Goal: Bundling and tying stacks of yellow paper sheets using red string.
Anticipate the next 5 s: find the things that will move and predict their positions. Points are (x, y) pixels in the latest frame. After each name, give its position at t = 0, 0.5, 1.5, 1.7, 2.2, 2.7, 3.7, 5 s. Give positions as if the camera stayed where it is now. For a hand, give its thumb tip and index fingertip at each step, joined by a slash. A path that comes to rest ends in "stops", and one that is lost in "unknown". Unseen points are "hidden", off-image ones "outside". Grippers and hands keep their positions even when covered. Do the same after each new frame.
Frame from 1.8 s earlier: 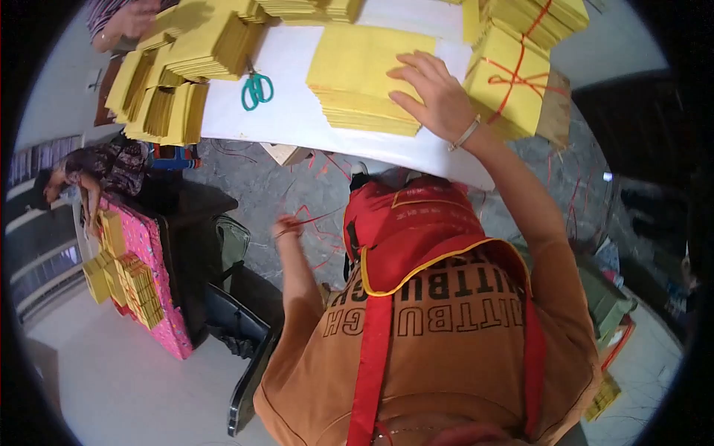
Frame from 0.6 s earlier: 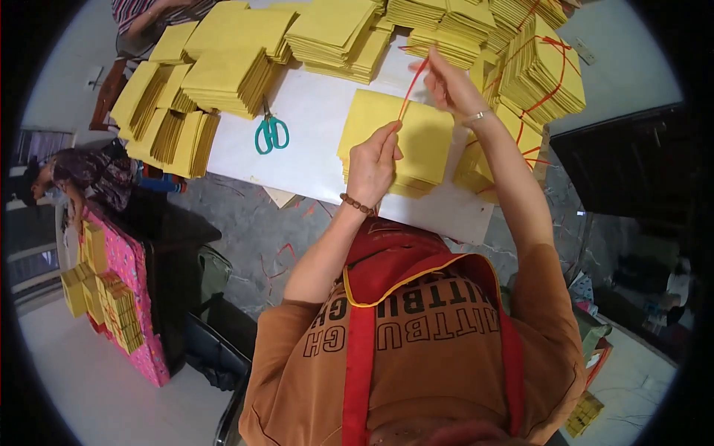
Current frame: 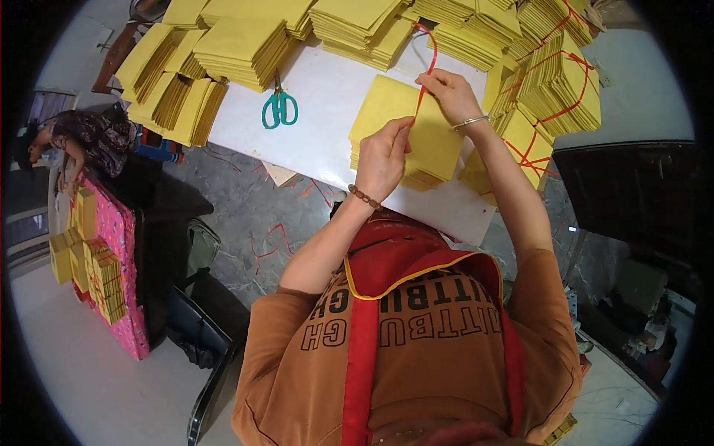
stack of yellow paper sheets: (411, 132) (408, 133) (395, 148) (395, 142) (410, 173) (418, 207) (428, 234) (425, 244)
red string: (421, 100) (415, 121) (398, 142) (397, 132) (412, 186) (471, 162) (384, 224) (479, 212)
left hand: (406, 129)/(410, 123) (393, 162)/(398, 158) (358, 173)/(355, 171) (349, 161)/(348, 153) (359, 161)/(369, 137) (358, 187)/(383, 153) (365, 178)/(409, 175) (428, 189)/(440, 186)
right hand: (421, 80)/(420, 88) (426, 80)/(428, 92) (421, 124)/(412, 126) (431, 128)/(418, 131) (442, 160)/(429, 153) (450, 188)/(442, 180) (457, 161)/(456, 159) (510, 158)/(510, 153)

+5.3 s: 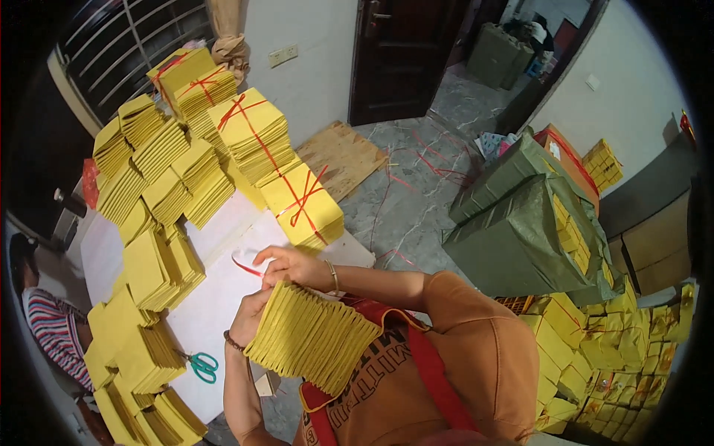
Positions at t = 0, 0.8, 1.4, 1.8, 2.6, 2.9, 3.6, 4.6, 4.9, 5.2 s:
stack of yellow paper sheets: (312, 338) (336, 321) (336, 313) (336, 309) (340, 315) (343, 314) (329, 317) (335, 324) (337, 312) (342, 307)
red string: (248, 268) (310, 351) (324, 342) (326, 338) (309, 355) (245, 258) (247, 298) (310, 353) (301, 365) (298, 372)
left hand: (281, 304)/(287, 298) (263, 285)/(262, 284) (254, 286)/(266, 291) (273, 290)/(251, 272) (304, 293)/(310, 280) (300, 287)/(304, 277) (261, 313)/(260, 303) (265, 310)/(263, 304) (273, 352)/(272, 332) (269, 369)/(266, 361)
right hand: (268, 279)/(258, 271) (266, 276)/(261, 272) (274, 281)/(270, 283) (280, 267)/(272, 275) (286, 229)/(269, 226) (277, 242)/(263, 239) (290, 274)/(287, 286) (283, 281)/(281, 289) (290, 275)/(282, 284) (294, 269)/(285, 277)

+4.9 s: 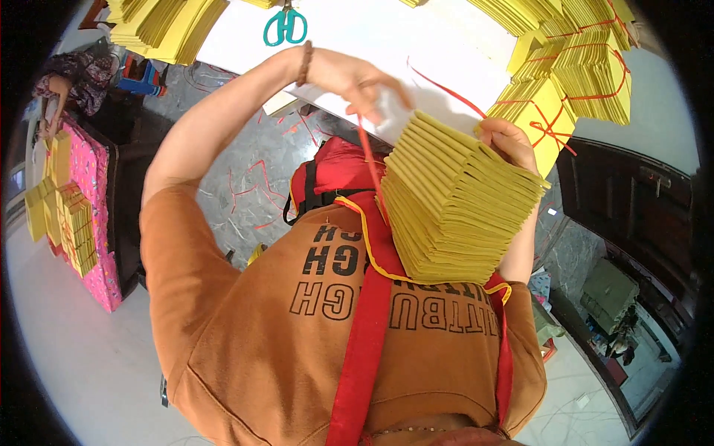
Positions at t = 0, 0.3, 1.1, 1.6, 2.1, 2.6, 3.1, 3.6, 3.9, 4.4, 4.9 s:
stack of yellow paper sheets: (461, 198) (460, 199) (448, 201) (448, 196) (441, 194) (433, 199) (446, 188) (450, 160) (436, 137) (427, 123) (385, 60)
red string: (371, 162) (355, 156) (407, 152) (409, 136) (444, 114) (448, 109) (405, 106) (388, 103) (403, 181) (390, 162) (365, 44)
left hand: (387, 122)/(405, 112) (348, 117)/(354, 109) (510, 140)/(516, 137) (475, 77)/(476, 76) (458, 92)/(459, 94) (486, 92)/(490, 82) (494, 226)/(521, 173) (456, 234)/(491, 172) (445, 147)/(464, 116) (431, 130)/(457, 92) (362, 19)/(367, 26)
right hand: (497, 135)/(484, 124) (496, 135)/(483, 122) (484, 116)/(469, 114) (475, 113)/(464, 118) (469, 114)/(466, 120) (477, 133)/(462, 132) (474, 139)/(453, 130) (471, 126)/(445, 115) (467, 113)/(439, 103) (455, 114)/(433, 106) (453, 96)/(447, 90)

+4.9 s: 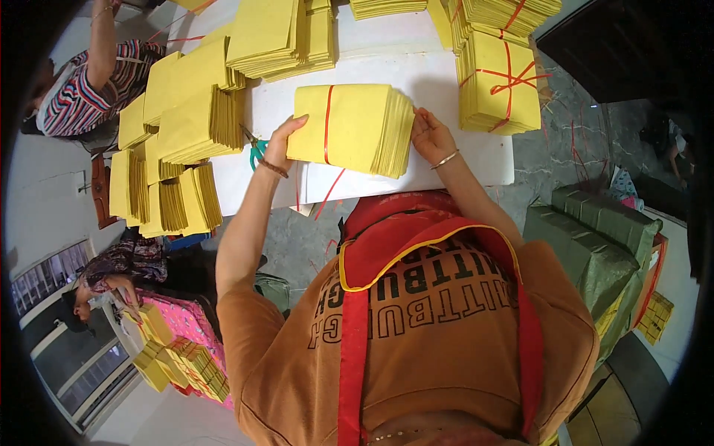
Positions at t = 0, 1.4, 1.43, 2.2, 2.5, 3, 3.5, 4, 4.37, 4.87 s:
stack of yellow paper sheets: (350, 129) (374, 113) stops
red string: (328, 125) (376, 120) (379, 121) (340, 98) (375, 121) (367, 104) (344, 111) (345, 117) (334, 114) (324, 115)
left hand: (305, 120)/(315, 116) (324, 111)/(311, 117) (318, 112)/(307, 112) (328, 83)/(322, 50) (325, 109)/(319, 92) (334, 114)/(331, 113) (329, 111)/(334, 113) (317, 117)/(317, 114) (310, 121)/(309, 112) (314, 113)/(317, 84)
right hand: (423, 110)/(415, 108) (337, 109)/(343, 114) (336, 106)/(342, 111) (331, 113)/(348, 117) (326, 99)/(336, 107) (332, 90)/(335, 91) (345, 118)/(348, 111) (354, 121)/(365, 117) (335, 125)/(335, 120) (329, 115)/(333, 115)

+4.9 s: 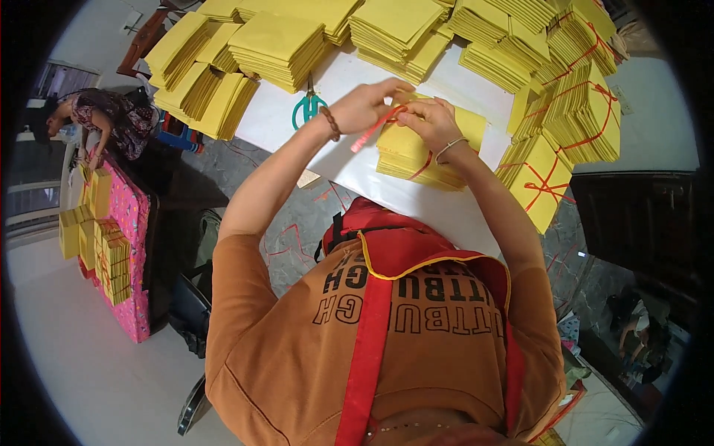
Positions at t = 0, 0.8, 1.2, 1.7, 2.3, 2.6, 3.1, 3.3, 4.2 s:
red string: (395, 114) (410, 120) (410, 119) (406, 117) (406, 121) (406, 119) (410, 121) (409, 120) (434, 133)
left hand: (391, 106)/(410, 88) (401, 118)/(403, 104) (402, 121)/(404, 108) (398, 117)/(399, 111) (395, 121)/(400, 122) (399, 117)/(400, 120) (400, 113)/(402, 118) (399, 114)/(402, 118) (365, 119)/(370, 105)
right hand: (399, 117)/(399, 119) (410, 103)/(409, 108) (408, 106)/(414, 102) (406, 119)/(413, 106) (410, 121)/(416, 118) (405, 127)/(414, 123) (406, 124)/(414, 126) (408, 124)/(414, 126) (492, 144)/(484, 122)

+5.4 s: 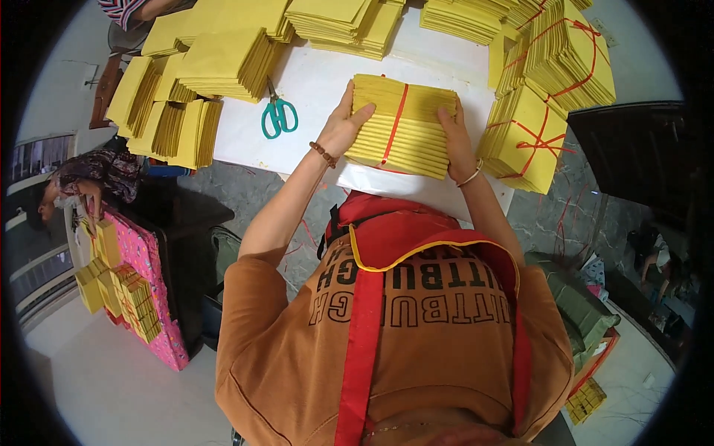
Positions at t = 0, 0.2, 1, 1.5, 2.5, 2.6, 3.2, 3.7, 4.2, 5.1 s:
stack of yellow paper sheets: (402, 126) (401, 128) (396, 134) (397, 138) (393, 144) (393, 144) (389, 144) (392, 145) stops
red string: (396, 123) (396, 126) (392, 148) (390, 156) (387, 163) (388, 163) (390, 149) stops
left hand: (373, 107)/(349, 82) (376, 113)/(356, 91) (371, 127)/(355, 102) (361, 122)/(359, 103) (343, 131)/(356, 114) (343, 131)/(356, 114) (354, 132)/(361, 118) (354, 140)/(363, 125) stops
right hand: (443, 111)/(451, 99) (445, 109)/(454, 94) (388, 125)/(378, 109) (388, 137)/(378, 121) (387, 143)/(375, 129) (387, 144)/(375, 130) (396, 122)/(388, 116) (382, 113)/(384, 106) (381, 117)/(385, 108) (390, 107)/(385, 110)

